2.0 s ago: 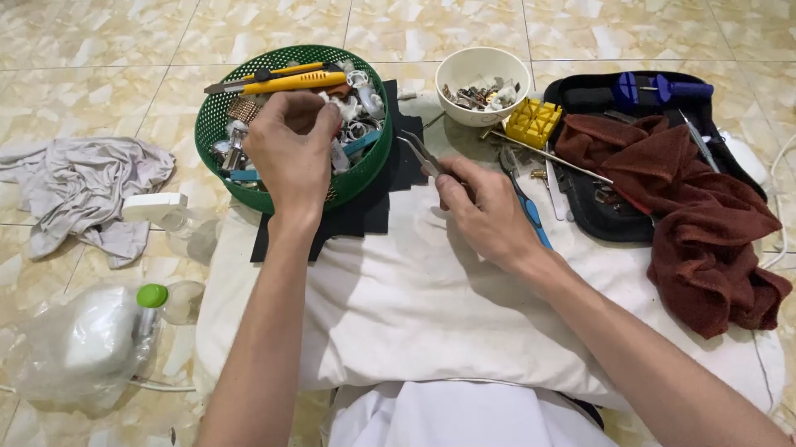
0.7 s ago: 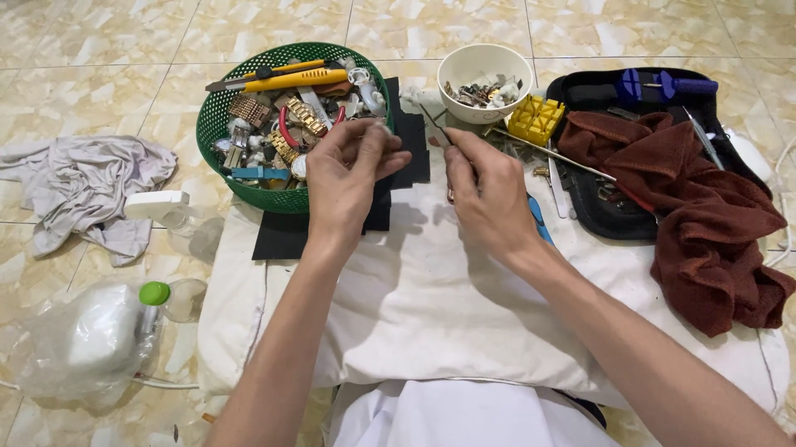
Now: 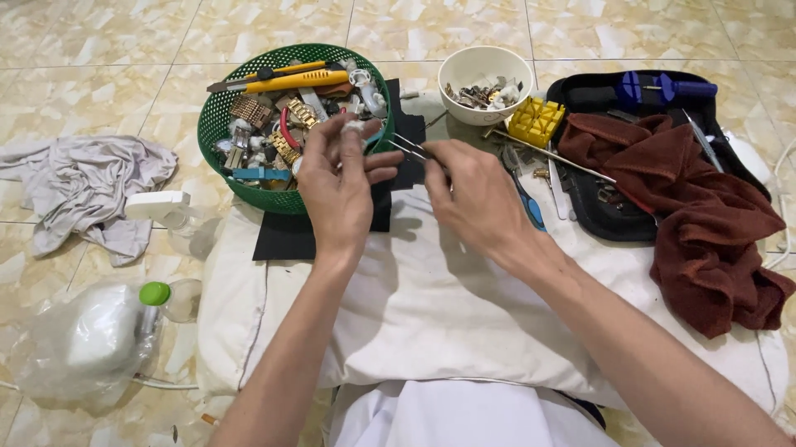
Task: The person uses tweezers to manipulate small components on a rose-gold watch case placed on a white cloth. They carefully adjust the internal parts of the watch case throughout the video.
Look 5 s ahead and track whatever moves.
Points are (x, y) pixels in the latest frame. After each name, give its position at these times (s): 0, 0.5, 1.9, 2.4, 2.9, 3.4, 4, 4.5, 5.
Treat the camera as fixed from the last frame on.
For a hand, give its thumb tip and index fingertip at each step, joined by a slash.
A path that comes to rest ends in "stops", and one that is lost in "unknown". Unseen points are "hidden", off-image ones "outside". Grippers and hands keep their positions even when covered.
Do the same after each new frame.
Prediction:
metal tweezers: (417, 151) (466, 139) (449, 167) (452, 164) (451, 173) (453, 167) (450, 173) (454, 169) (434, 178)
small white cotton wad: (353, 128) hidden (410, 144) (414, 142) (419, 157) (410, 150) (414, 154) (418, 147) (406, 152)
left hand: (346, 133)/(356, 116) (412, 146)/(413, 147) (404, 148)/(406, 138) (406, 151)/(402, 124) (420, 163)/(420, 146) (409, 155)/(409, 148) (412, 164)/(411, 147) (410, 156)/(413, 139) (398, 156)/(402, 146)
right hand: (434, 159)/(422, 152) (478, 149)/(466, 135) (463, 174)/(448, 167) (464, 168)/(449, 161) (467, 177)/(450, 170) (470, 175)/(454, 165) (467, 181)/(448, 173) (471, 177)/(455, 170) (449, 189)/(438, 185)

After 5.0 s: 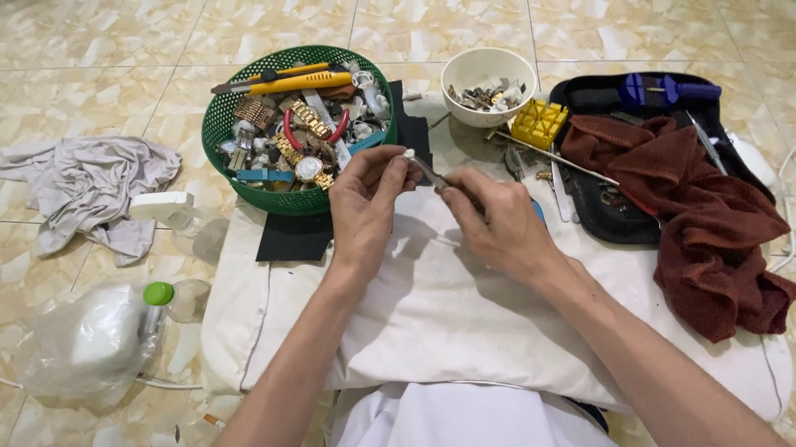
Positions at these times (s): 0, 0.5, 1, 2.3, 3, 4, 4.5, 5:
metal tweezers: (437, 180) (275, 216) (199, 212) (210, 217) (208, 217) (214, 211) (369, 188) (519, 172)
small white cotton wad: (409, 154) (247, 199) (175, 205) (182, 205) (184, 206) (185, 201) (337, 172) (486, 156)
clear spray bottle with white nozzle: (187, 223) (187, 223) (167, 211) (173, 221) (173, 220) (179, 217) (250, 219) (250, 219)
left hand: (401, 158)/(405, 148) (217, 203)/(159, 193) (217, 218)/(112, 181) (206, 215)/(131, 173) (204, 215)/(138, 176) (215, 231)/(118, 175) (231, 165)/(234, 150) (410, 197)/(416, 184)
right hand: (452, 191)/(441, 187) (290, 233)/(290, 231) (208, 219)/(220, 224) (219, 224)/(232, 229) (223, 226)/(236, 230) (225, 214)/(237, 224) (381, 201)/(384, 205) (532, 182)/(528, 178)

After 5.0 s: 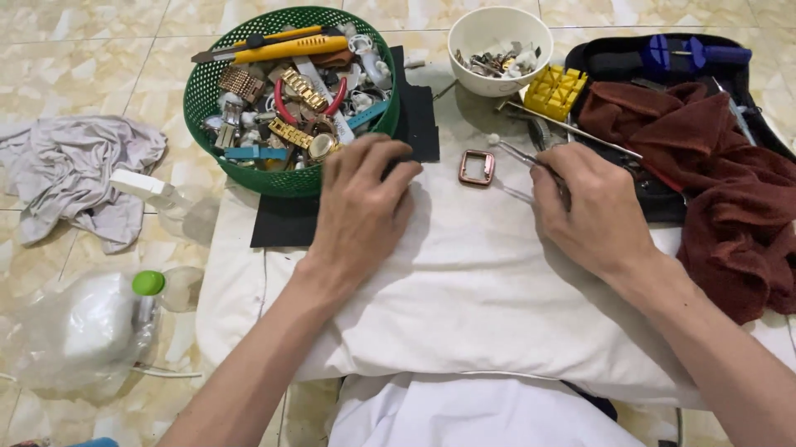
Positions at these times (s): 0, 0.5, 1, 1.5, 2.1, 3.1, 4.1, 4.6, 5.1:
metal tweezers: (527, 159) (541, 171) (549, 186) (551, 177) (547, 181) (557, 182) (537, 187) (537, 185) (539, 201)
small white cotton wad: (493, 139) (507, 161) (517, 172) (520, 163) (519, 165) (521, 165) (513, 166) (514, 164) (517, 181)
rose-gold watch case: (476, 169) (476, 169) (502, 173) stops
left hand: (406, 179)/(414, 166) (488, 193)/(481, 157) (511, 194)/(498, 156) (517, 200)/(503, 164) (511, 191)/(506, 151) (509, 187)/(518, 166) (516, 195)/(500, 161) stops
right hand: (541, 171)/(537, 166) (552, 176)/(548, 169) (561, 191)/(556, 191) (559, 181)/(557, 186) (556, 186)/(556, 187) (566, 189)/(563, 181) (542, 190)/(542, 196) (544, 190)/(544, 196) (545, 206)/(557, 229)

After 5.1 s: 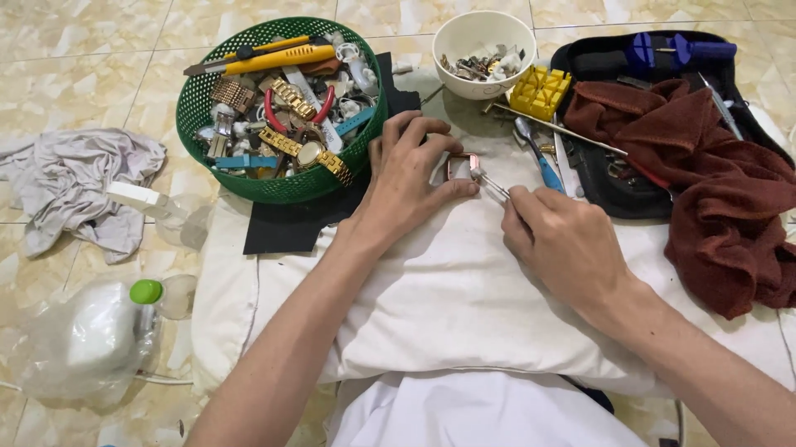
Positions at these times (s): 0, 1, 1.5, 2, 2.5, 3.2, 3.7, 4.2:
metal tweezers: (500, 190) (500, 178) (499, 175) (482, 165) (481, 167) (503, 160) (491, 156) (494, 150)
small white cotton wad: (476, 173) (475, 159) (473, 156) (455, 147) (453, 150) (477, 142) (465, 137) (468, 129)
rose-gold watch case: (463, 170) (462, 170) (462, 169) (459, 165) (459, 166) (459, 163) (457, 154) (460, 150)
left hand: (480, 187)/(459, 154) (479, 189)/(458, 154) (472, 188)/(452, 151) (472, 189)/(447, 150) (473, 191)/(447, 153) (472, 188)/(445, 145) (466, 181)/(434, 117) (449, 158)/(428, 106)
right hand: (505, 194)/(520, 216) (507, 183)/(516, 207) (510, 182)/(510, 188) (485, 173)/(492, 182) (484, 177)/(497, 191) (508, 168)/(513, 175) (496, 163)/(497, 168) (500, 158)/(499, 157)

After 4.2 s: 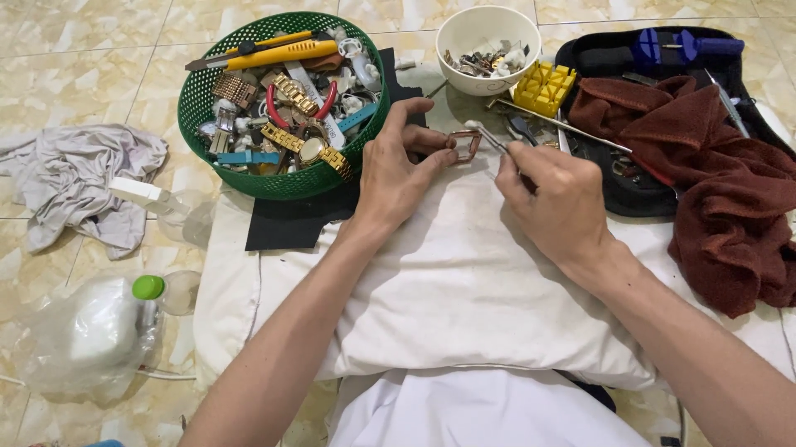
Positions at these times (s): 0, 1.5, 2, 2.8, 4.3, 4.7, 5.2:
small white cotton wad: (473, 125) (458, 130) (461, 124) (467, 122) (460, 136) (476, 125) (475, 125)
left hand: (453, 155)/(432, 102) (460, 164)/(441, 99) (459, 163)/(439, 104) (465, 165)/(450, 139) (463, 158)/(461, 146) stops

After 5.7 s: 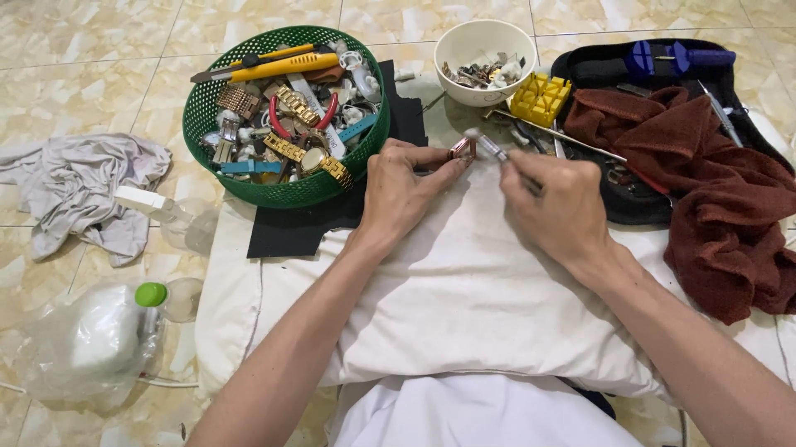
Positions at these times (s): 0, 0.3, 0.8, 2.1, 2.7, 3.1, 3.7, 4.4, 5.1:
metal tweezers: (499, 153) (496, 154) (497, 156) (505, 146) (504, 146) (483, 159) (500, 147) stops
small white cotton wad: (473, 133) (468, 133) (470, 136) (478, 126) (475, 124) (453, 140) (473, 126) stops
left hand: (457, 162)/(456, 150) (458, 162)/(456, 150) (471, 166)/(463, 151) (463, 157)/(468, 146) (463, 151)/(458, 143) (466, 157)/(465, 149) (468, 163)/(468, 150) (463, 162)/(463, 151) (470, 150)/(471, 138)

